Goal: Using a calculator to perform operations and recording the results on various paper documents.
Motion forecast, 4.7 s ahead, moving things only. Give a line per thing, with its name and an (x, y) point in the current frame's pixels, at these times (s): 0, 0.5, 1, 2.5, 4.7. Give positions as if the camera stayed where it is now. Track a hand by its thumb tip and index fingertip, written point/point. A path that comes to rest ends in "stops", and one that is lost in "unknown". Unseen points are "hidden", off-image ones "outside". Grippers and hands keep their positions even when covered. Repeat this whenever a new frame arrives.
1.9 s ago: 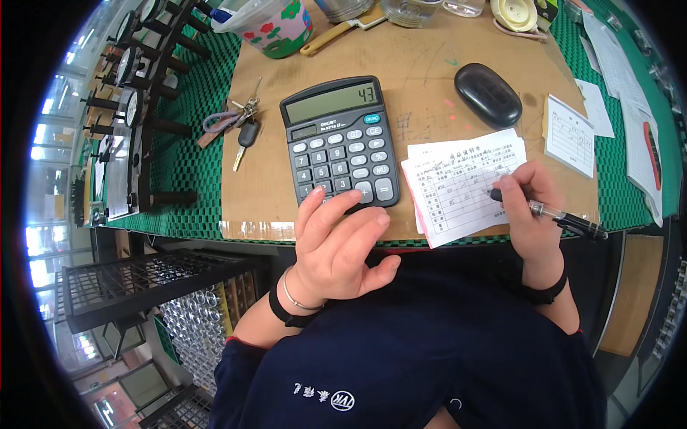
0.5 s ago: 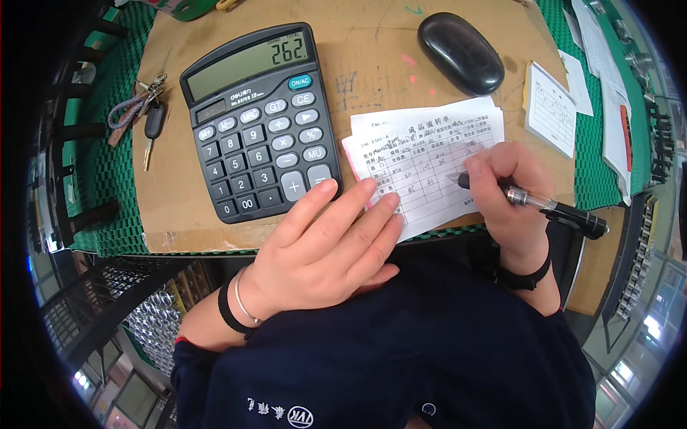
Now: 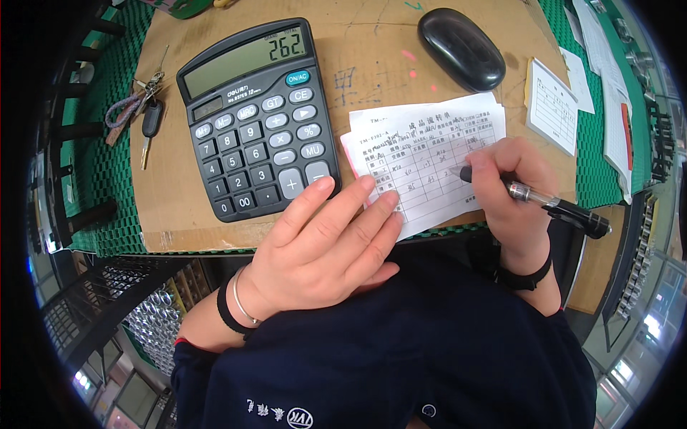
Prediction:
black and clear pen: (536, 197) (537, 199) (546, 196) (564, 181) (506, 153)
printed form pad with pink copies: (427, 172) (428, 172) (428, 171) (426, 167) (412, 162)
left hand: (391, 262)/(386, 219) (391, 262)/(386, 219) (391, 262)/(385, 218) (384, 261)/(382, 218) (354, 234)/(372, 206)
right hand: (464, 161)/(487, 179) (466, 158)/(489, 179) (481, 152)/(500, 177) (508, 138)/(523, 168) (476, 125)/(484, 140)

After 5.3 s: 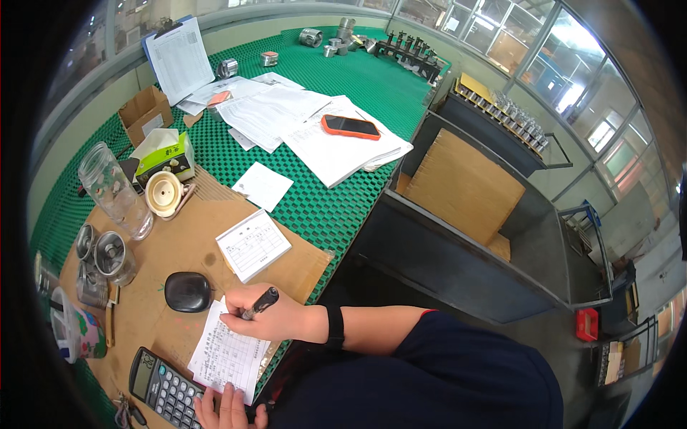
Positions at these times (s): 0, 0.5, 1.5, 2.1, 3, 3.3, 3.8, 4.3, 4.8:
black and clear pen: (255, 307) (257, 307) (304, 293) (304, 296) (331, 276) (335, 273) (335, 272) (336, 272) (352, 269)
printed form pad with pink copies: (232, 357) (232, 354) (228, 338) (228, 338) (233, 349) stops
left hand: (255, 405)/(237, 390) (256, 405)/(238, 390) (259, 382)/(216, 369) (263, 355)/(221, 338) (254, 395)/(209, 381) (256, 397)/(216, 382) (255, 398)/(215, 379) (255, 396)/(215, 379) (257, 399)/(220, 387)
right hand: (225, 320)/(241, 317) (226, 319)/(242, 317) (281, 285)/(291, 275) (289, 275)/(297, 275) (308, 252)/(309, 252) (313, 251)/(312, 250) (314, 250)/(313, 248) stops

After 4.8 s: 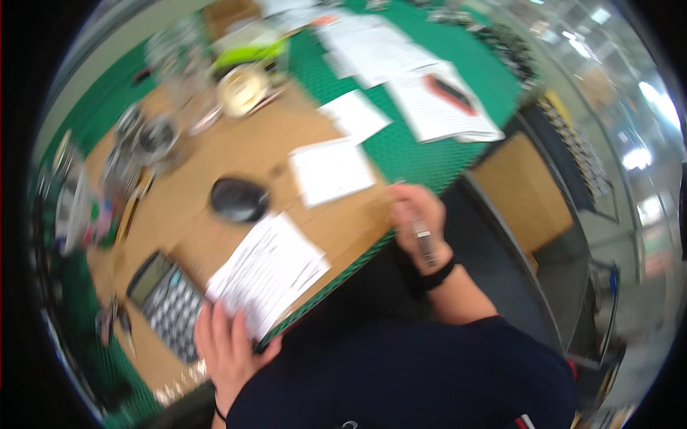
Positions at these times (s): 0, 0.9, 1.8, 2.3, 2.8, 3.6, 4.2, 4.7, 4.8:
black and clear pen: (421, 231) (346, 223) (351, 217) (348, 219) (348, 221) (325, 277) (327, 274) stops
left hand: (268, 336)/(234, 314) (292, 351)/(274, 333) (292, 350)/(274, 332) stops
right hand: (394, 201)/(390, 192) (296, 228)/(321, 235) (301, 220)/(325, 230) (299, 224)/(321, 233) (299, 225)/(322, 233) (278, 287)/(296, 288) (281, 283)/(300, 286) stops

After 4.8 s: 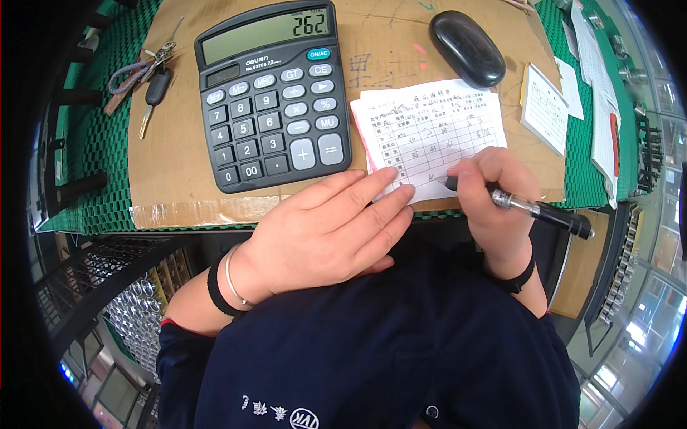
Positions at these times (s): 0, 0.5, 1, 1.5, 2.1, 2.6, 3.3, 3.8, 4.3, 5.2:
black and clear pen: (520, 204) (520, 207) (520, 204) (538, 180) (529, 215) (527, 217) (550, 153) (495, 182) (535, 230) (527, 226)
printed form pad with pink copies: (429, 145) (429, 144) (429, 145) (430, 145) (436, 171) (436, 174) (443, 164) (434, 156) stops
small white voucher notepad: (545, 108) (545, 108) (545, 108) (545, 108) (545, 108) (545, 108) (531, 137) (463, 199) (469, 194) (468, 195)
left hand: (388, 251)/(395, 212) (389, 251)/(396, 210) (388, 252)/(395, 212) (388, 251)/(397, 213) (372, 225)/(388, 212) (370, 218)/(388, 209) (375, 212)/(389, 200) (418, 240)/(434, 225) stops
right hand: (452, 165)/(473, 188) (453, 161)/(473, 186) (456, 159)/(475, 187) (494, 146)/(498, 172) (503, 164)/(513, 156) (497, 176)/(508, 169) (554, 150)/(561, 123) (499, 163)/(500, 149) (478, 192)/(491, 200) (468, 186)/(492, 202)

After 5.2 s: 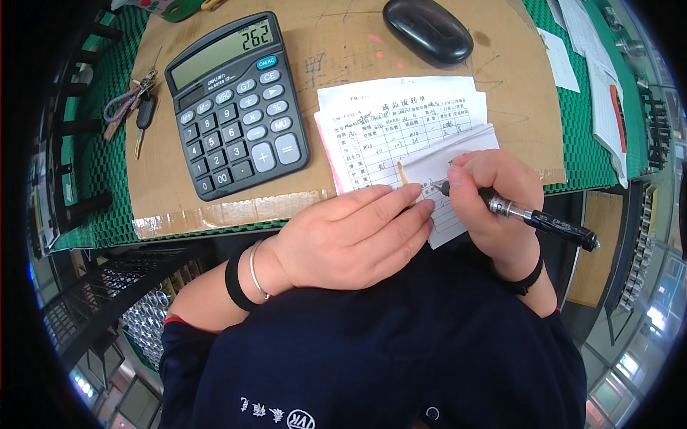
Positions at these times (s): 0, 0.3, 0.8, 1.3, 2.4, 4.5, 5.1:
black and clear pen: (515, 211) (521, 206) (531, 199) (528, 210) (526, 212) (555, 181) (556, 181)
right hand: (444, 173)/(473, 189) (449, 169)/(473, 187) (459, 166)/(483, 184) (454, 178)/(482, 193) (457, 174)/(482, 193) (497, 140)/(513, 160) (499, 140)/(516, 169)

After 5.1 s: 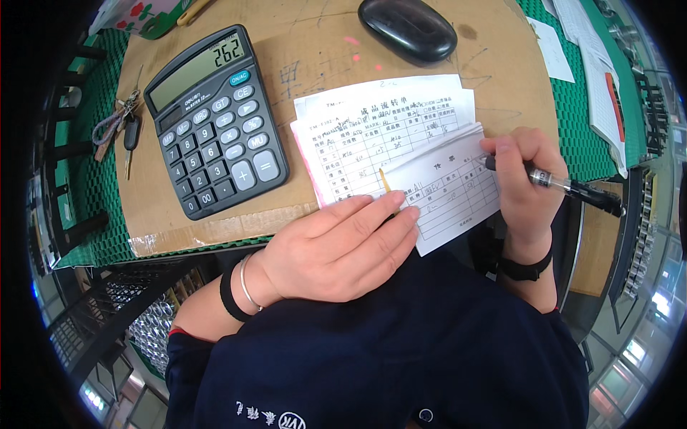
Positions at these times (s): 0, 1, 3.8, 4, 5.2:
black and clear pen: (552, 180) (558, 199) (548, 189) (551, 189) (493, 237)
right hand: (490, 138)/(509, 168) (503, 150)/(517, 179) (489, 144)/(504, 175) (491, 142)/(507, 175) (459, 232)/(464, 212)

